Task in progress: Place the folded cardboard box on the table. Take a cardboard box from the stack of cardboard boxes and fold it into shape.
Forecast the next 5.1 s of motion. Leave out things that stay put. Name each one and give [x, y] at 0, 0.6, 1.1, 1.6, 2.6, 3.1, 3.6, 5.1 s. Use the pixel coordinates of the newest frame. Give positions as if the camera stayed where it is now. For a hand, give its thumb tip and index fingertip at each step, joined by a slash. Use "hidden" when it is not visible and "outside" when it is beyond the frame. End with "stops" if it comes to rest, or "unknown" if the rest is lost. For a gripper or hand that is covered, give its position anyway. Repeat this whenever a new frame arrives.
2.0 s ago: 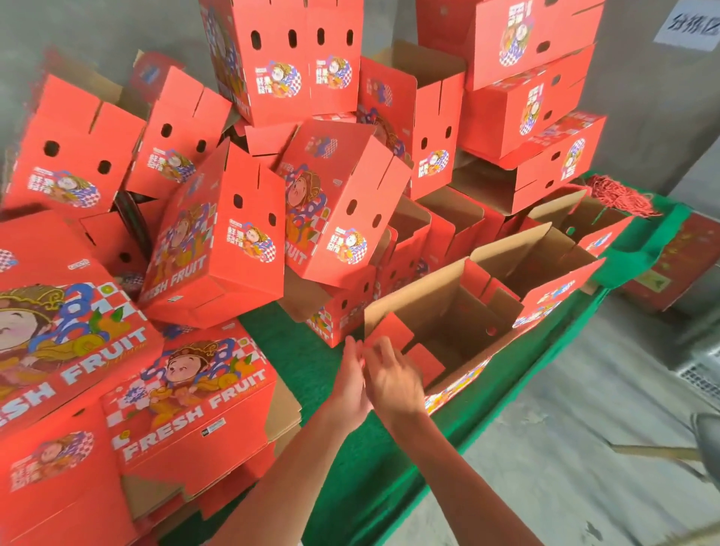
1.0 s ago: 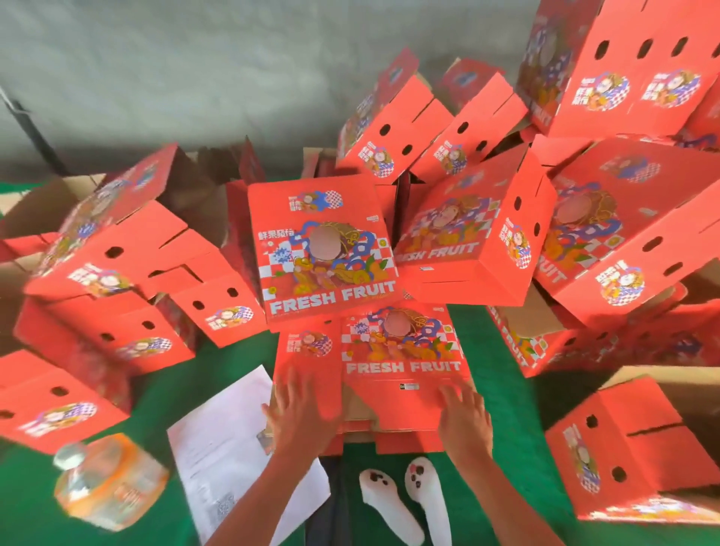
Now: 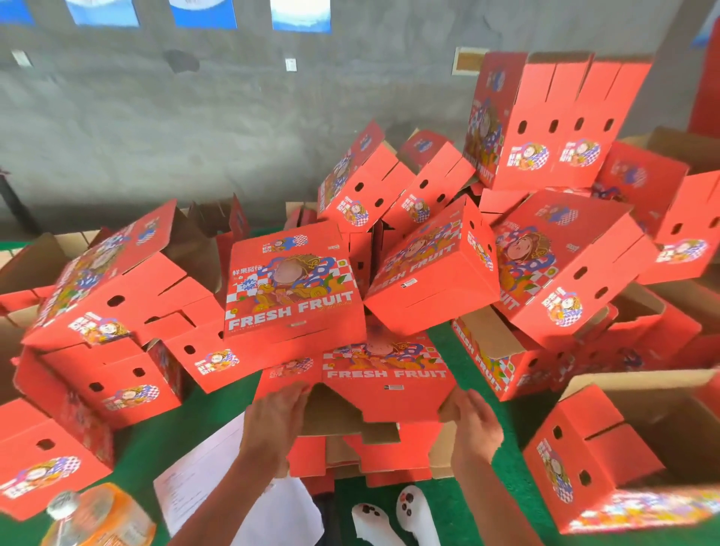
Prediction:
red cardboard fruit box: [360, 388] [381, 320] [408, 372] [398, 375] [403, 369] [401, 377] [401, 377] [415, 349]
left hand: [305, 397]/[310, 391] [261, 272]/[274, 284] [308, 284]/[318, 281] [305, 309]/[318, 281] [369, 324]/[370, 269] [382, 313]/[383, 306] [386, 305]/[358, 288] [322, 284]/[324, 313]
right hand: [453, 398]/[462, 395] [497, 283]/[486, 295] [501, 325]/[489, 310] [494, 306]/[478, 297] [453, 316]/[451, 291] [441, 320]/[435, 304] [451, 291]/[454, 294] [446, 254]/[452, 273]

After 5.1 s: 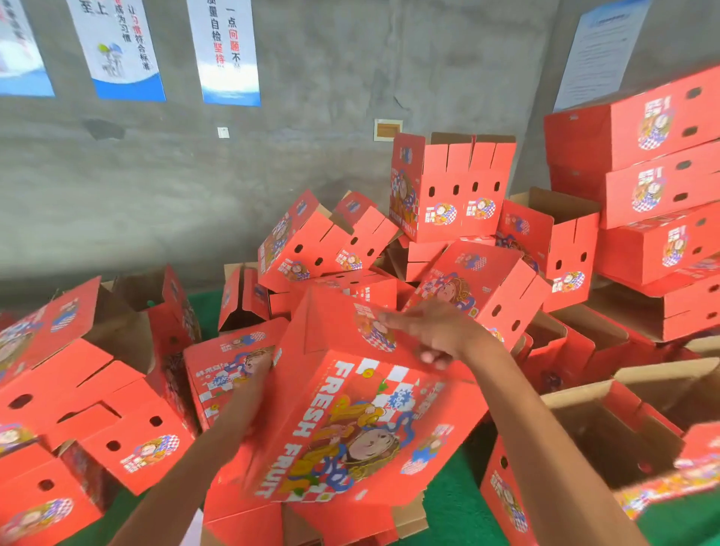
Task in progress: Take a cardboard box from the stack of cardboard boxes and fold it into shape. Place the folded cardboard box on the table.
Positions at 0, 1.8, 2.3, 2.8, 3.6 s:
red cardboard fruit box: [360, 405] hidden hidden [719, 321] hidden
red cardboard fruit box: [304, 518] [304, 518] [304, 518] [304, 518] [308, 471]

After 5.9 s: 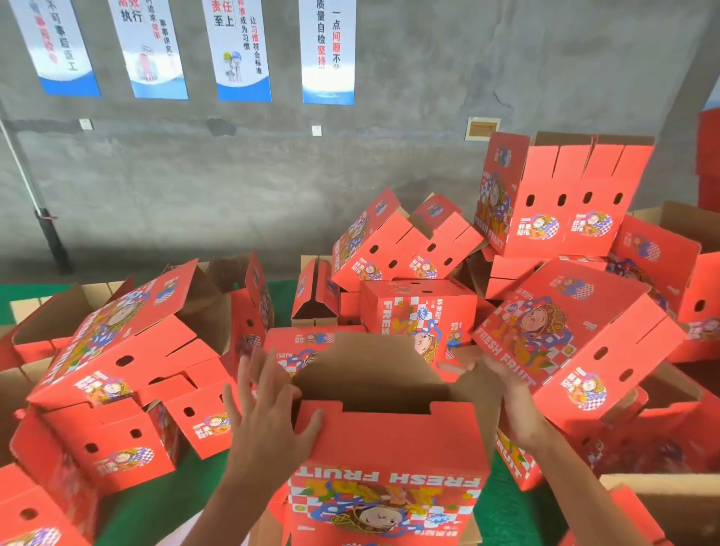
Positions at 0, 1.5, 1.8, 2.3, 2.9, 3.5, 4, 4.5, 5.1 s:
red cardboard fruit box: [385, 450] [387, 489] [388, 492] [312, 285] [271, 354] [293, 344] stops
red cardboard fruit box: hidden [340, 471] [340, 471] [340, 471] [340, 471] [340, 471] [340, 494] [337, 512] [354, 475]
left hand: [322, 411]/[301, 400] [353, 421]/[326, 396] [345, 400]/[307, 388] [265, 217]/[236, 241] [263, 360]/[263, 347] [317, 472]/[330, 444] outside/[325, 477] [313, 504]/[305, 513] [327, 349]/[318, 362]
right hand: [473, 350]/[459, 366] [431, 409]/[445, 405] [470, 416]/[442, 466] [465, 215]/[436, 261] [359, 349]/[367, 335] [369, 526]/[376, 477] [363, 539]/[371, 480] [393, 491]/[393, 486] [432, 378]/[432, 353]

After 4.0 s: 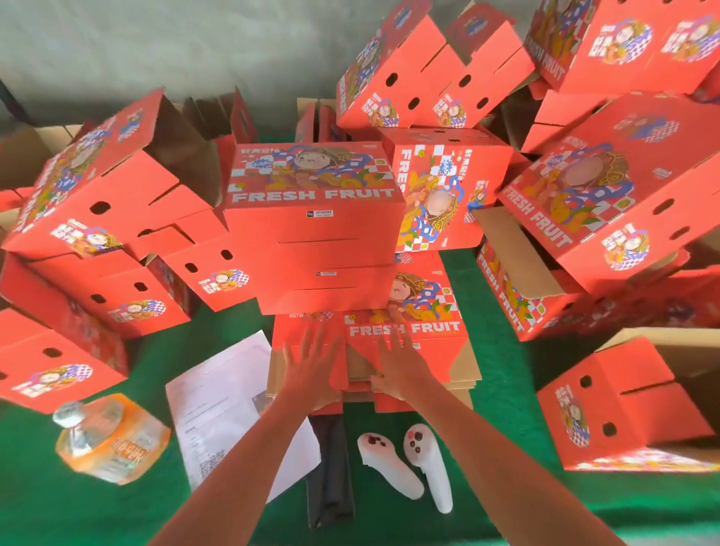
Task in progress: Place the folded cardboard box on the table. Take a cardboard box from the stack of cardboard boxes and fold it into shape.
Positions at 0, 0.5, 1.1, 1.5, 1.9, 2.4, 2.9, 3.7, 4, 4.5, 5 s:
red cardboard fruit box: [366, 338] [377, 347] [447, 265] [428, 298] [430, 322] [399, 321] [411, 288] [410, 268] [407, 280] [413, 298] [407, 307]
left hand: [349, 396]/[337, 328] [328, 348]/[320, 356] [345, 181]/[333, 198] [291, 153]/[306, 171] [250, 192]/[251, 162] [275, 252]/[285, 242] [305, 238]/[281, 152] [312, 246]/[347, 185] [353, 246]/[365, 231] [359, 225]/[347, 210] [368, 221]/[336, 208]
right hand: [373, 376]/[381, 331] [406, 339]/[405, 336] [474, 222]/[483, 187] [496, 247]/[510, 230] [483, 266]/[492, 253] [469, 250]/[486, 255] [474, 245]/[473, 194] [463, 159]/[434, 170] [435, 218]/[446, 153] [434, 239]/[432, 217] [441, 219]/[462, 208]

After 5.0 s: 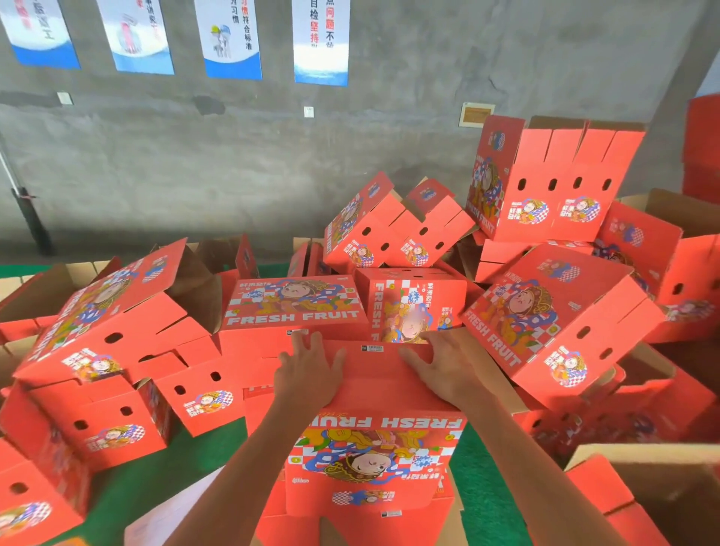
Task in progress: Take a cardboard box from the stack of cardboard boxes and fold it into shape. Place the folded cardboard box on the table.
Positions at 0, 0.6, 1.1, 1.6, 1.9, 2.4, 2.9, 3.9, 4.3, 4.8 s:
red cardboard fruit box: [374, 428] [420, 337] [321, 208] [285, 264] [278, 259] [253, 249] [268, 246] stops
red cardboard fruit box: [377, 527] [377, 527] [377, 527] [377, 527] [377, 527] [377, 527] [377, 527] [344, 489] [367, 481] [372, 448]
left hand: [343, 348]/[317, 335] [353, 236]/[327, 252] [252, 159]/[204, 161] [254, 306]/[195, 244] [243, 311]/[231, 257] [266, 295]/[262, 278] [323, 371]/[324, 338] [290, 532]/[296, 513] [305, 406]/[311, 410] [291, 331]/[301, 323]
right hand: [404, 344]/[422, 333] [492, 218]/[512, 248] [387, 162]/[409, 195] [335, 287]/[364, 271] [340, 289]/[353, 266] [307, 306]/[304, 283] [335, 359]/[330, 336] outside/[375, 486] [439, 438]/[456, 394] [490, 344]/[545, 339]

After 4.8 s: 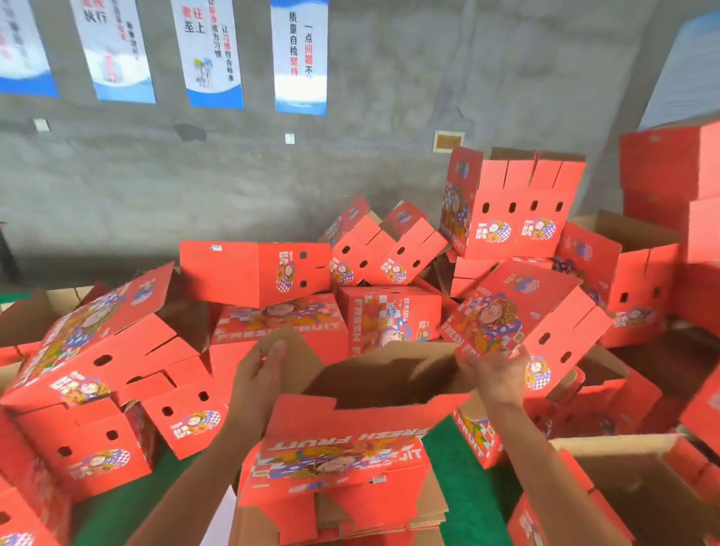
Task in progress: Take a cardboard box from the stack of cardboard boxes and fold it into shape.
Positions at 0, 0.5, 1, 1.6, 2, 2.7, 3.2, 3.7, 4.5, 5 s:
red cardboard fruit box: [354, 417] [350, 428] [343, 420] [336, 411] [335, 410] [330, 416] [328, 425] [334, 433] [193, 232] outside
left hand: [280, 345]/[289, 338] [223, 368]/[210, 339] [296, 372]/[279, 365] [293, 376]/[314, 318] [311, 379]/[331, 340] [283, 346]/[289, 350] [322, 389]/[316, 368] [315, 370]/[288, 357] [123, 155]/[99, 208] outside
right hand: [462, 351]/[510, 345] [424, 378]/[420, 358] [420, 346]/[413, 353] [380, 373]/[384, 340] [372, 370]/[382, 327] [366, 373]/[365, 359] [362, 385]/[358, 360] [376, 355]/[388, 356] [321, 159]/[355, 209] outside/[57, 231]

